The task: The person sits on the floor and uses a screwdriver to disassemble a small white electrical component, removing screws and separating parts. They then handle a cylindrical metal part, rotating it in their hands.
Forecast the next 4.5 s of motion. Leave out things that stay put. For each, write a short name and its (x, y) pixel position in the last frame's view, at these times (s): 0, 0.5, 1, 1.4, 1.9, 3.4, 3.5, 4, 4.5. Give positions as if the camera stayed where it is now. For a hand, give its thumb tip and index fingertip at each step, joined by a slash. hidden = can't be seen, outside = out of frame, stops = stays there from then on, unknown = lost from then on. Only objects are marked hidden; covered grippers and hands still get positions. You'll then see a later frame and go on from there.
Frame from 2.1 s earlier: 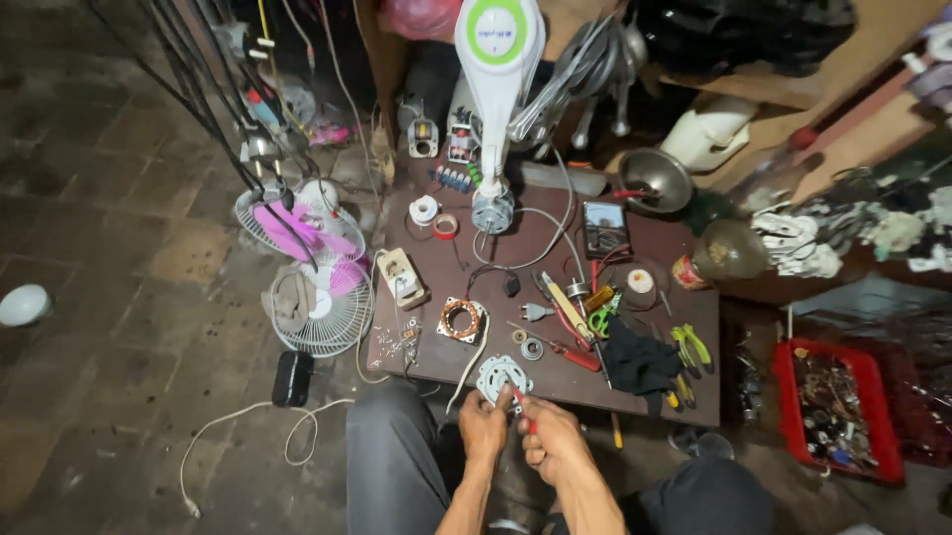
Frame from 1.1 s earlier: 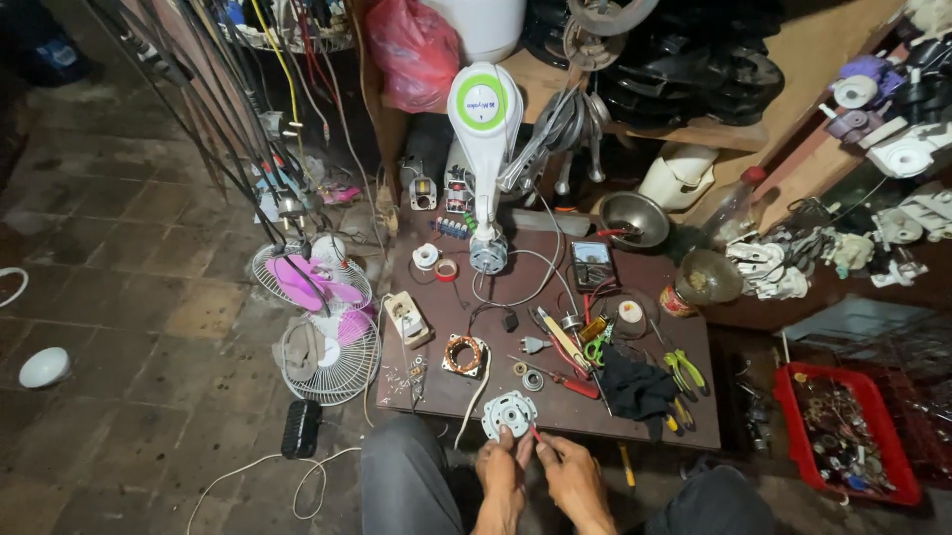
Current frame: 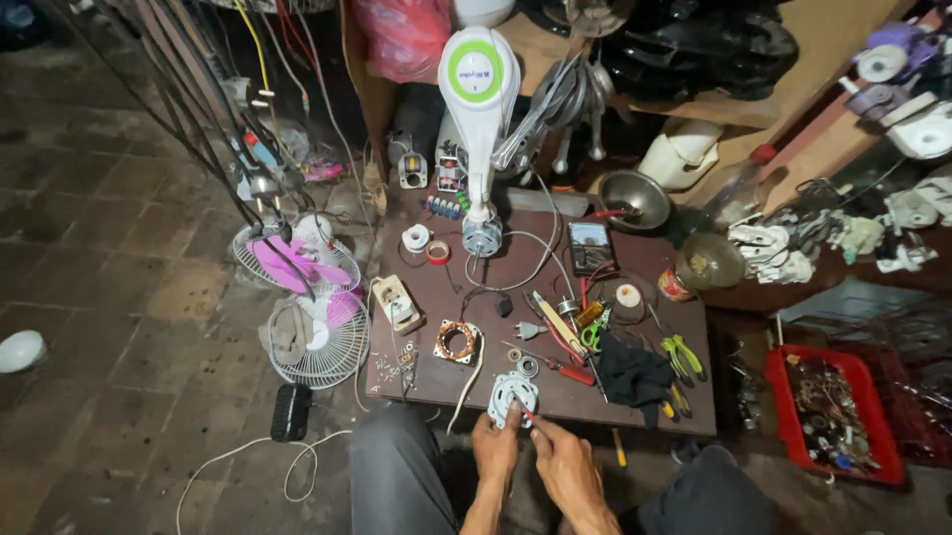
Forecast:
right hand: (538, 435)/(533, 419) (534, 436)/(531, 424) (535, 430)/(529, 420) (554, 436)/(551, 424) (546, 436)/(543, 427) (534, 445)/(534, 427) stops

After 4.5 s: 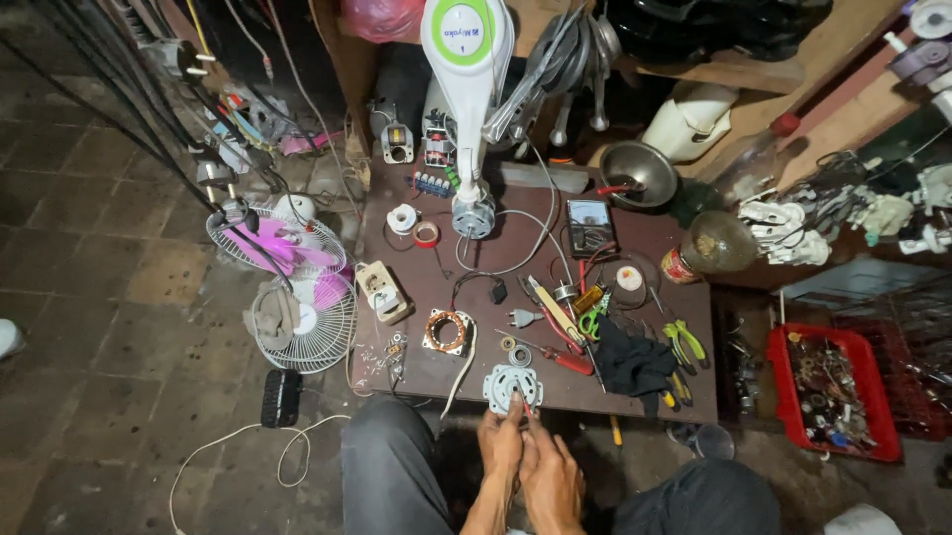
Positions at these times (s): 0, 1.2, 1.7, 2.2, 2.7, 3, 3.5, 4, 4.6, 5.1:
silver-white motor end cover: (512, 389) (513, 390) (508, 383) (504, 375) (495, 369) (482, 369) (468, 372) (457, 385) (452, 390) (454, 393)
long red-handled screwdriver: (528, 418) (536, 429) (538, 410) (554, 408) (563, 399) (569, 393) (530, 379) (561, 362) (601, 351) (605, 366)
left hand: (517, 395)/(521, 409) (518, 397)/(521, 398) (505, 384)/(510, 410) (492, 379)/(506, 387) (479, 380)/(492, 379) (471, 382)/(478, 385) (469, 388)/(480, 383) (467, 406)/(492, 391) (455, 408)/(456, 417) (463, 414)/(459, 420)
right hand: (529, 438)/(530, 417) (534, 410)/(531, 417) (541, 407)/(533, 408) (561, 417)/(555, 409) (564, 412)/(563, 401) (565, 407)/(567, 390) (511, 383)/(522, 371) (544, 364)/(554, 358) (599, 359)/(615, 341) (494, 378)/(499, 342)

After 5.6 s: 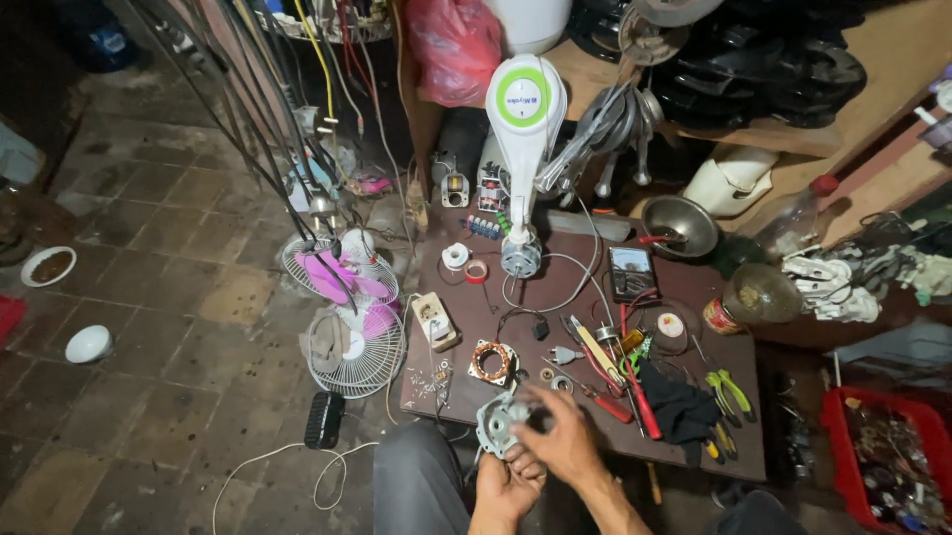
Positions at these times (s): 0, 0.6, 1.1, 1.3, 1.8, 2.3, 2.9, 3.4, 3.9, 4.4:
silver-white motor end cover: (503, 424) (535, 433) (518, 439) (519, 438) (541, 450) (527, 446) stops
metal bearing cup ring: (519, 410) (538, 432) hidden hidden hidden hidden hidden hidden hidden hidden
metal bearing retainer disc: (561, 385) (561, 385) (563, 386) (589, 388) (541, 448) hidden hidden hidden hidden hidden
small dark bushing: hidden hidden hidden (561, 388) (561, 388) (561, 389) (561, 389) (561, 389) (576, 400) hidden
left hand: (504, 444)/(504, 451) (478, 434)/(515, 440) (487, 427)/(507, 427) (490, 427)/(509, 426) (518, 432)/(538, 435) (497, 432)/(513, 432) stops
right hand: (513, 431)/(524, 387) (553, 424)/(555, 414) (571, 402)/(563, 374) (573, 388)/(576, 370) (546, 449)/(547, 438) (534, 391)/(530, 371) (568, 400)/(570, 392) (563, 399)/(559, 378) (577, 402)/(583, 396) outside

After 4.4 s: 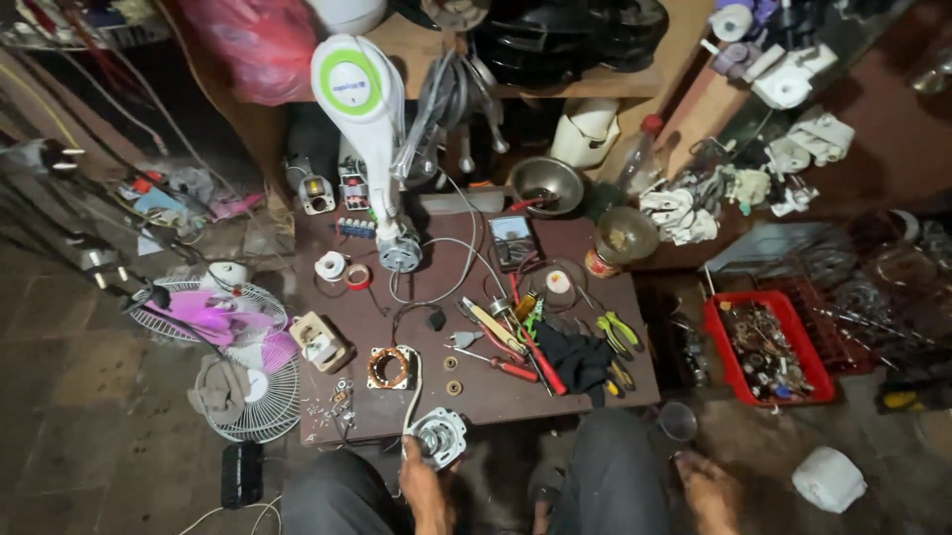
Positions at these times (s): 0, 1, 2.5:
silver-white motor end cover: (437, 437) (427, 438) (473, 451)
left hand: (406, 435)/(427, 435) (397, 437)/(415, 434) (439, 436)/(469, 438)
right hand: (678, 459)/(682, 461) outside (494, 446)/(497, 433)

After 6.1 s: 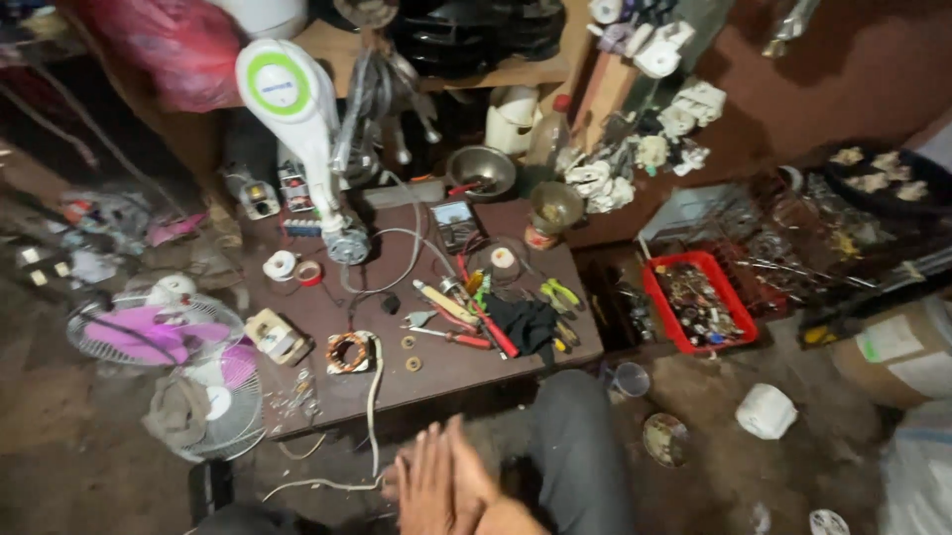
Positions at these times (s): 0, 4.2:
brown felt washer: (412, 363) (457, 336)
left hand: (485, 497)/(443, 436) (440, 452)/(437, 440)
right hand: (459, 420)/(393, 455) (459, 340)/(454, 333)

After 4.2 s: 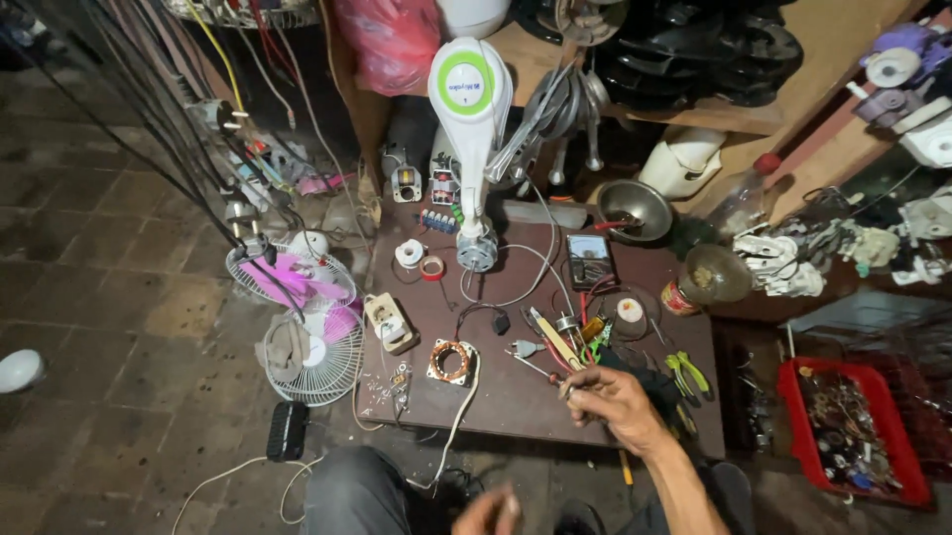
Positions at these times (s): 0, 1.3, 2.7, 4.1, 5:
brown felt washer: (571, 392) (544, 398) (534, 386) hidden hidden
cylindrical metal rotor with shaft: (567, 325) (567, 325) (560, 313) (516, 343) (536, 331)
left hand: (512, 502)/(511, 486) (517, 404)/(517, 400) (493, 468)/(488, 458) (512, 346)/(507, 329) (536, 353)/(529, 319)
right hand: (572, 398)/(568, 388) (542, 401)/(539, 392) (565, 326)/(559, 307) (605, 362)/(607, 357) (574, 376)/(552, 353)

